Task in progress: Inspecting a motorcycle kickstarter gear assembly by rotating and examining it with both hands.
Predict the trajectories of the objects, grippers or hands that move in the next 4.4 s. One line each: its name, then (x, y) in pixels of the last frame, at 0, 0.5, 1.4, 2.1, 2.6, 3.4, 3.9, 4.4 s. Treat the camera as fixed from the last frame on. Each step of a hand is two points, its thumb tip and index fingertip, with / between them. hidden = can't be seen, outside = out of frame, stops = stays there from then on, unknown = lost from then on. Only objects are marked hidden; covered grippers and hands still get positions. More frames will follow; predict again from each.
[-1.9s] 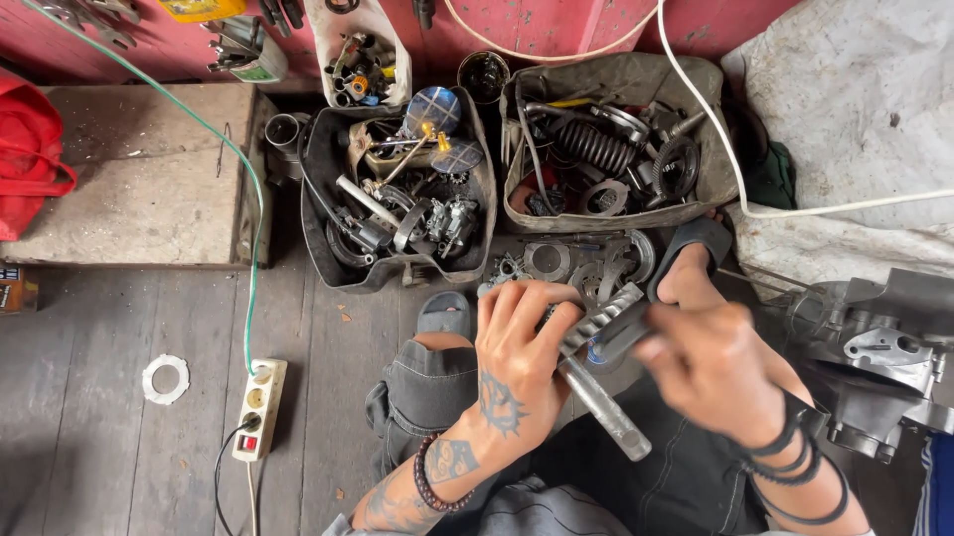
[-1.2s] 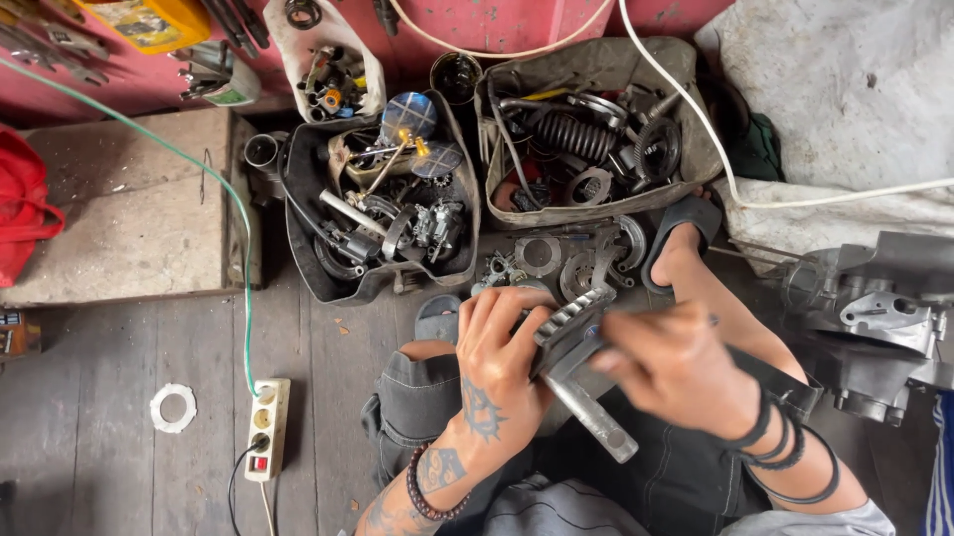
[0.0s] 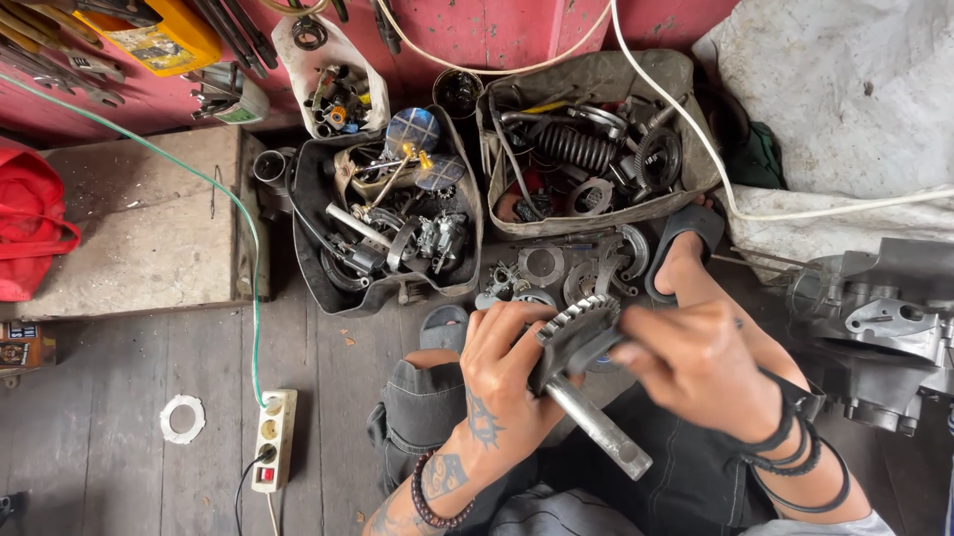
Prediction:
dark gray wire brush: (599, 345) (596, 351) (623, 319) (627, 323) (587, 369) (603, 354) (593, 367) (600, 361)
left hand: (589, 361)/(566, 334) (587, 354)/(571, 330) (587, 346)/(572, 338) (589, 352)/(574, 338) (600, 359)/(571, 341) (591, 365)/(571, 348) stops
right hand: (610, 342)/(636, 345) (608, 352)/(622, 341) (631, 316)/(649, 322) (628, 326)/(650, 325) (598, 365)/(619, 356) (613, 353)/(644, 356) (598, 364)/(629, 362) (614, 361)/(644, 361)

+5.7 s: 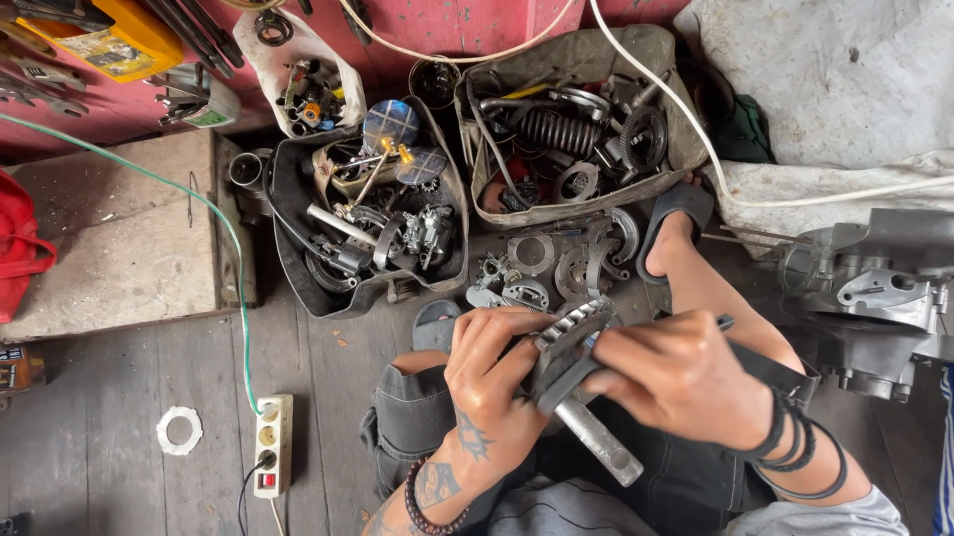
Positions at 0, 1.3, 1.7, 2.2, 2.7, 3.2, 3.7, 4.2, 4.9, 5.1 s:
metal kickstarter gear with shaft: (552, 375) (548, 376) (502, 334) (455, 267) (444, 293) (419, 332) (468, 321) (540, 324) (572, 316) (554, 276)
dark gray wire brush: (575, 375) (604, 330) (713, 268) (808, 493) (674, 471) (665, 439) (637, 381) (669, 340) (668, 318) (623, 314)
left hand: (593, 364)/(559, 346) (574, 354)/(546, 349) (535, 365)/(522, 326) (475, 295)/(448, 242) (477, 324)/(466, 295) (460, 371)/(462, 343) (503, 377)/(500, 339) (539, 374)/(521, 356) (532, 345)/(535, 244) (499, 296)/(545, 227)
right hand: (582, 370)/(612, 356) (614, 329)/(634, 320) (727, 277)/(713, 311) (829, 515)/(766, 498) (691, 472)/(648, 497) (675, 429)/(642, 465) (645, 372)/(613, 405) (646, 365)/(621, 322) (657, 312)/(637, 300) (610, 312)/(599, 285)

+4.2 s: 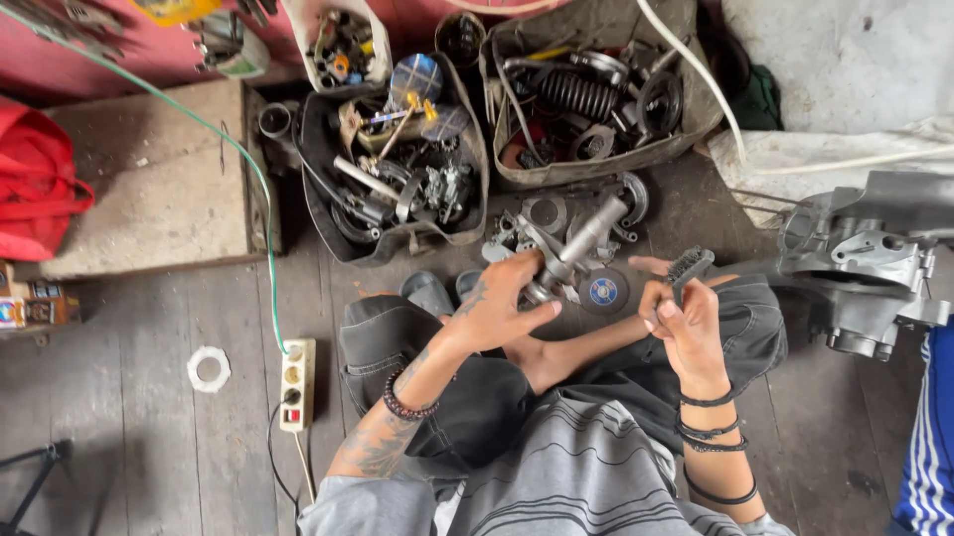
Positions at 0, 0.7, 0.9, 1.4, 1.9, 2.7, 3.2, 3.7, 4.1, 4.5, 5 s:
metal kickstarter gear with shaft: (559, 261) (591, 250) (575, 212) (509, 214) (497, 208) (512, 218) (508, 217) (489, 225) (504, 240) (475, 210) (486, 218)
dark gray wire brush: (683, 277) (683, 254) (639, 252) (566, 264) (536, 269) (548, 238) (559, 234) (577, 224) (542, 239) (520, 258) (551, 233)
left hand: (557, 307)/(540, 291) (553, 273)/(558, 177) (524, 222)/(567, 163) (435, 254)/(518, 134) (493, 233)/(501, 156) (534, 251)/(518, 211) (521, 246)/(514, 209) (513, 241)/(416, 181) (509, 254)/(457, 213) (482, 244)/(464, 168) (471, 237)/(496, 185)
right hand: (660, 299)/(637, 263) (673, 249)/(654, 238) (627, 251)/(616, 225) (568, 262)/(524, 266) (513, 281)/(485, 272) (551, 227)/(548, 234) (551, 235)/(569, 236) (560, 204)/(580, 232) (539, 233)/(546, 249) (524, 252)/(531, 261) (548, 224)/(535, 201)

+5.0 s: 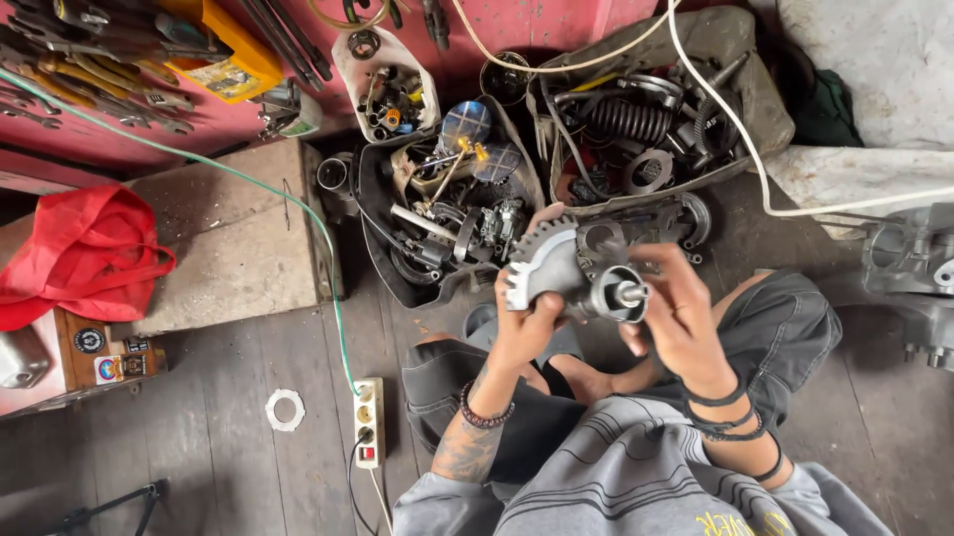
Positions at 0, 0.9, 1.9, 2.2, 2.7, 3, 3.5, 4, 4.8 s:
metal kickstarter gear with shaft: (572, 277) (553, 260) (558, 270) (566, 274) (586, 282) (579, 266) (627, 279) (647, 274) (625, 297)
dark gray wire brush: (644, 290) (594, 295) (603, 295) (605, 292) (615, 289) (629, 293) (656, 280) (709, 273) (670, 257)
left hand: (561, 302)/(577, 238) (545, 287)/(538, 223) (575, 366)/(500, 222) (599, 352)/(510, 229) (608, 350)/(540, 235) (606, 340)/(527, 221) (557, 288)/(607, 277) (582, 258)/(627, 274) (584, 317)/(629, 228)
right hand: (640, 282)/(623, 255) (614, 304)/(606, 283) (620, 305)/(609, 292) (618, 307)/(609, 293) (624, 306)/(619, 290) (631, 305)/(620, 292) (676, 285)/(654, 288) (710, 283)/(687, 276) (680, 298)/(656, 276)

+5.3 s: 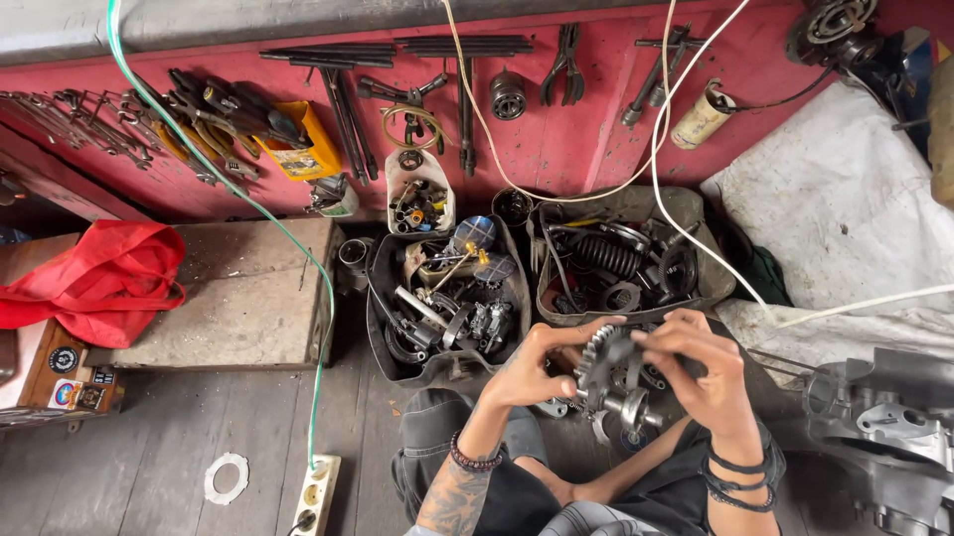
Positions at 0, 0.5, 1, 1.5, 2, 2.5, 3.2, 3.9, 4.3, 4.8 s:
metal kickstarter gear with shaft: (607, 384) (593, 380) (595, 393) (602, 400) (602, 389) (609, 403) (600, 407) (593, 388) (597, 388) (596, 381)
dark gray wire brush: (635, 351) (617, 355) (628, 353) (616, 386) (631, 358) (621, 388) (614, 391) (603, 380) (611, 371) (621, 352)
left hand: (571, 395)/(615, 315) (543, 390)/(602, 309) (547, 435)/(604, 334) (564, 446)/(617, 341) (564, 434)/(603, 330) (563, 440)/(616, 344) (557, 445)/(615, 342) (546, 434)/(601, 325) (552, 434)/(603, 328) (565, 428)/(595, 322)
right hand: (644, 350)/(637, 354) (620, 376)/(608, 376) (632, 372)/(624, 370) (621, 395)/(623, 395) (636, 356)/(644, 356) (624, 388)/(633, 392) (614, 402)/(619, 405) (608, 380)/(614, 383) (619, 371)/(627, 379) (635, 360)/(638, 353)

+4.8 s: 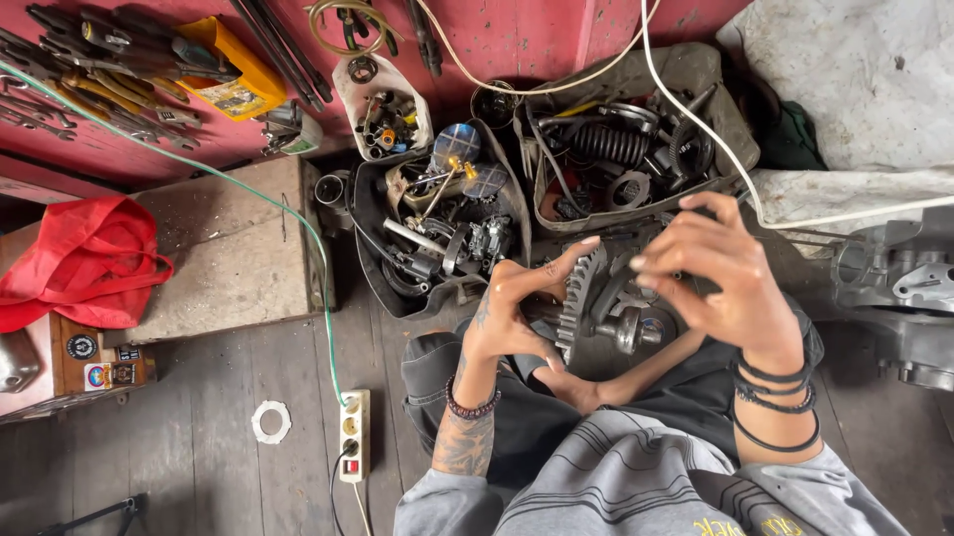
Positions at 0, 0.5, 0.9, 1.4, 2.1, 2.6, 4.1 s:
metal kickstarter gear with shaft: (596, 316) (593, 324) (594, 316) (595, 326) (593, 319) (588, 317) (580, 333)
dark gray wire brush: (623, 277) (605, 321) (617, 286) (606, 307) (615, 297) (628, 262) (633, 302)
left hand: (565, 374)/(590, 246) (563, 377)/(595, 250) (564, 360)/(583, 262) (562, 370)/(591, 252) (559, 374)/(587, 245) (546, 380)/(575, 250) (534, 380)/(583, 266)
right hand: (640, 283)/(642, 276) (616, 336)/(624, 329) (633, 291)/(635, 282) (620, 307)/(625, 306) (630, 294)/(635, 292) (646, 270)/(652, 262) (639, 326)/(636, 312)

